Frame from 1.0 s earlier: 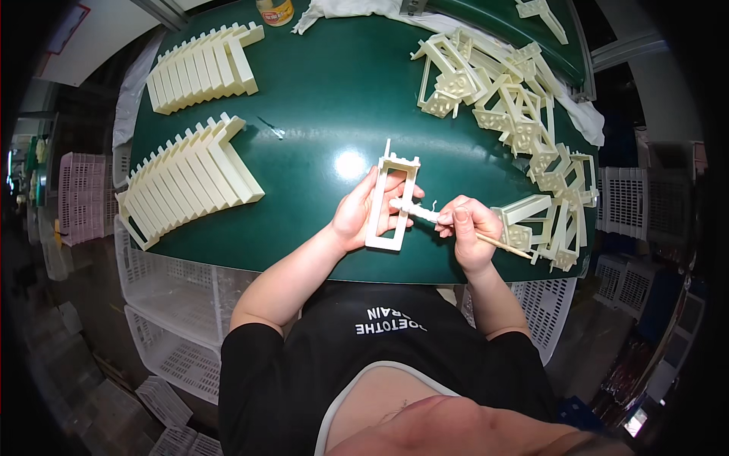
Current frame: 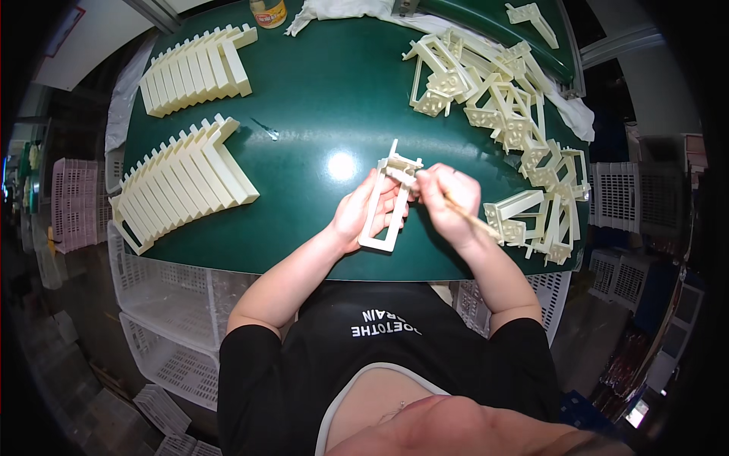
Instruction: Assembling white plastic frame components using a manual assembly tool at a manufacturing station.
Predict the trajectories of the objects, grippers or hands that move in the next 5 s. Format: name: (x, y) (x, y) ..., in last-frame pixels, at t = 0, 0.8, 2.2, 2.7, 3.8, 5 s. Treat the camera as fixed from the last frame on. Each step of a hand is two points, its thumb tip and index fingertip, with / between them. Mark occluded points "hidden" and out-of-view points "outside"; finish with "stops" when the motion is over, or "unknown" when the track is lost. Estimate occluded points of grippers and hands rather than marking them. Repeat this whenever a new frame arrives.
white plastic frame: (388, 201) (385, 190) (385, 190) (383, 206) (364, 173) (137, 102)
white plastic frame: (523, 64) (523, 64) (523, 64) (523, 64) (530, 58) (532, 181)
wooden stick tool with cloth-wrapped tip: (444, 201) (423, 239) (412, 260) (450, 218) (557, 53) (570, 171)
left hand: (369, 171)/(408, 181) (392, 199)/(376, 169) (396, 202)/(368, 171) (391, 208)/(393, 197) (339, 147)/(380, 141) (142, 89)/(137, 83)
right hand: (419, 180)/(419, 195) (419, 219)/(413, 219) (408, 265)/(407, 260) (456, 207)/(446, 217) (537, 45)/(540, 47) (533, 180)/(552, 191)

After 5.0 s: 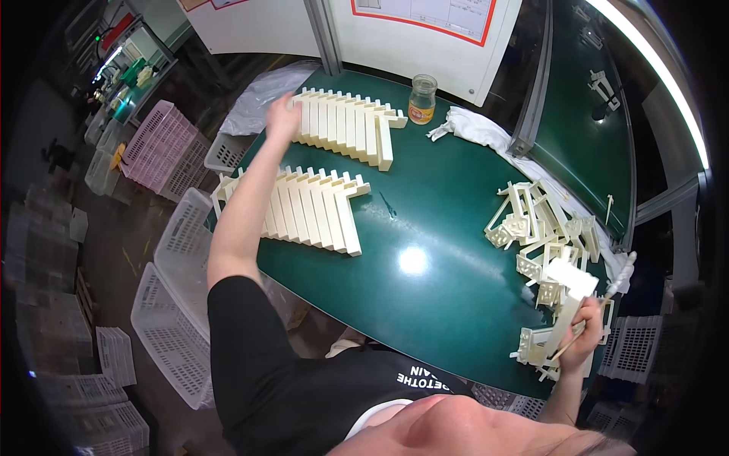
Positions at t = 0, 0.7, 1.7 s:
white plastic frame: (296, 115) (313, 120) (313, 120)
white plastic frame: (566, 306) (452, 286) (449, 290)
wooden stick tool with cloth-wrapped tip: (595, 310) (505, 317) (465, 339)
left hand: (299, 105)/(294, 96) (443, 256)/(472, 266) (443, 259)/(471, 272)
right hand: (566, 314)/(577, 323) (472, 334)/(479, 320) (447, 322)/(449, 331)

